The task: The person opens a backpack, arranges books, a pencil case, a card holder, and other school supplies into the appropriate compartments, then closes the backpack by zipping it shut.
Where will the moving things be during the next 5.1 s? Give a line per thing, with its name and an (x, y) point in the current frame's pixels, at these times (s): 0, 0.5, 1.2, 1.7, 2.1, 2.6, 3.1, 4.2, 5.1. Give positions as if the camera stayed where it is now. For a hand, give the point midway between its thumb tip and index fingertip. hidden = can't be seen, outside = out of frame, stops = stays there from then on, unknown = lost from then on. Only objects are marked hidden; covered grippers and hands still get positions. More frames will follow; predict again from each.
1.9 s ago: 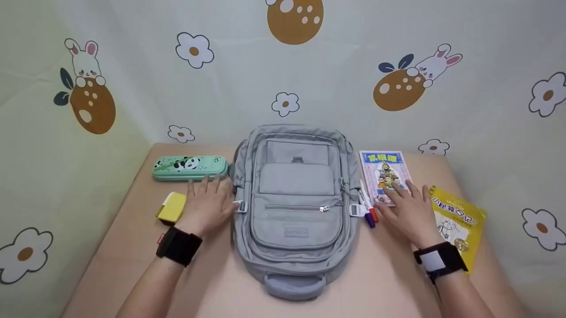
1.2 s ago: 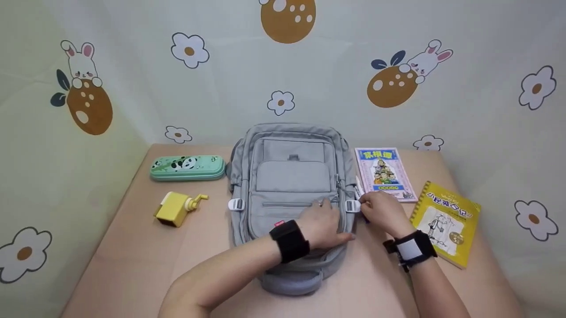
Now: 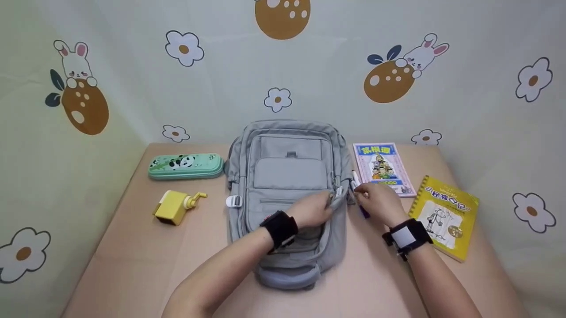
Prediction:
left hand: (328, 209) (321, 209) (323, 209) (324, 210) (330, 212) (329, 231) (327, 230) (328, 247) (318, 255)
right hand: (351, 196) (345, 192) (346, 193) (348, 208) (348, 212) (347, 207) (351, 212) (351, 230) (354, 242)

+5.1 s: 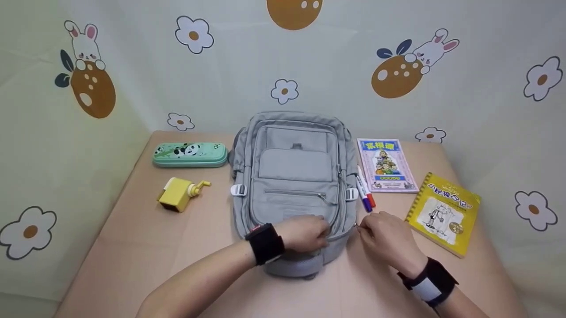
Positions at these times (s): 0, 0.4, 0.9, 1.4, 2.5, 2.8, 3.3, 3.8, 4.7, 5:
left hand: (321, 245) (320, 246) (303, 252) (270, 247) (264, 248) (246, 243) (247, 239) (253, 232) (251, 239) (252, 238)
right hand: (357, 233) (349, 246) (348, 246) (349, 247) (326, 259) (328, 259) (318, 261) (274, 256) (325, 249) (321, 249)

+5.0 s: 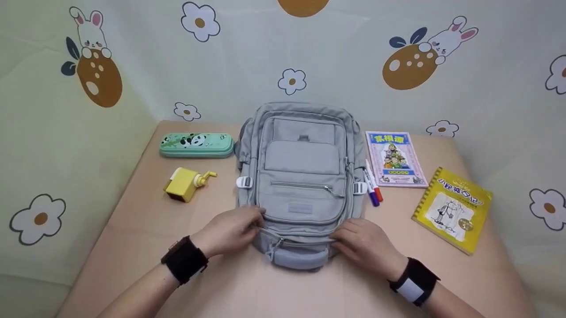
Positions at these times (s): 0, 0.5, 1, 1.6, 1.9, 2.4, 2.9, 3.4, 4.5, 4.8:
left hand: (257, 230) (269, 246) (254, 239) (238, 236) (241, 237) (239, 233) (230, 205) (230, 205) (230, 192) (233, 177)
right hand: (327, 243) (327, 243) (330, 244) (322, 243) (297, 244) (289, 249) (289, 253) (287, 251) (261, 233) (260, 234)

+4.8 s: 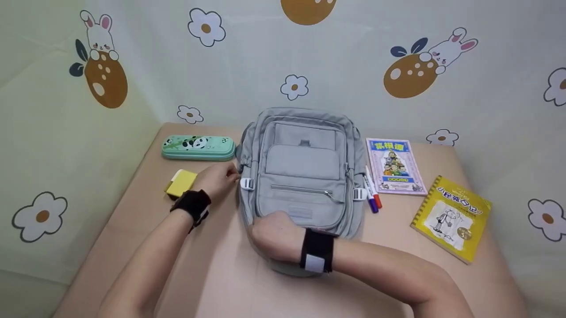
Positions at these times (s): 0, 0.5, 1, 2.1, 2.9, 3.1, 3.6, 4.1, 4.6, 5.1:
left hand: (234, 180) (236, 178) (237, 181) (260, 231) (268, 189) (266, 181) (267, 165) (267, 163) (258, 164) (260, 157)
right hand: (259, 238) (258, 239) (292, 251) (323, 235) (338, 194) (340, 198) (353, 179) (349, 168) (344, 155) (345, 166)

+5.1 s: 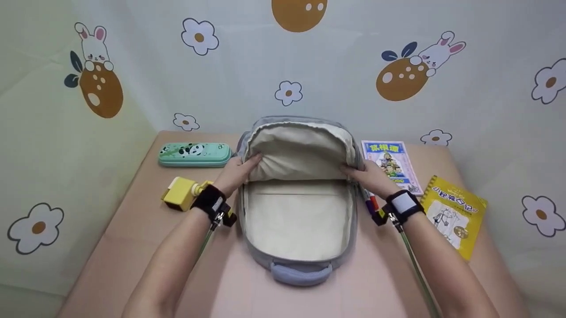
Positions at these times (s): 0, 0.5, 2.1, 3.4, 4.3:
yellow diary book: (450, 217) (450, 217) (444, 214) hidden (433, 205)
right hand: (340, 169) (383, 177) (451, 208) unknown

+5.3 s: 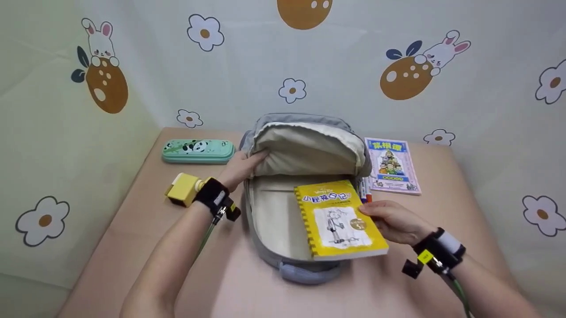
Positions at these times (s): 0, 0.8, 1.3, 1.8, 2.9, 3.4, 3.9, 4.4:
yellow diary book: (338, 218) (302, 191) (299, 192) stops
right hand: (353, 212) (314, 183) (311, 182) (313, 181) (343, 195) (392, 187) (414, 186) (394, 182)

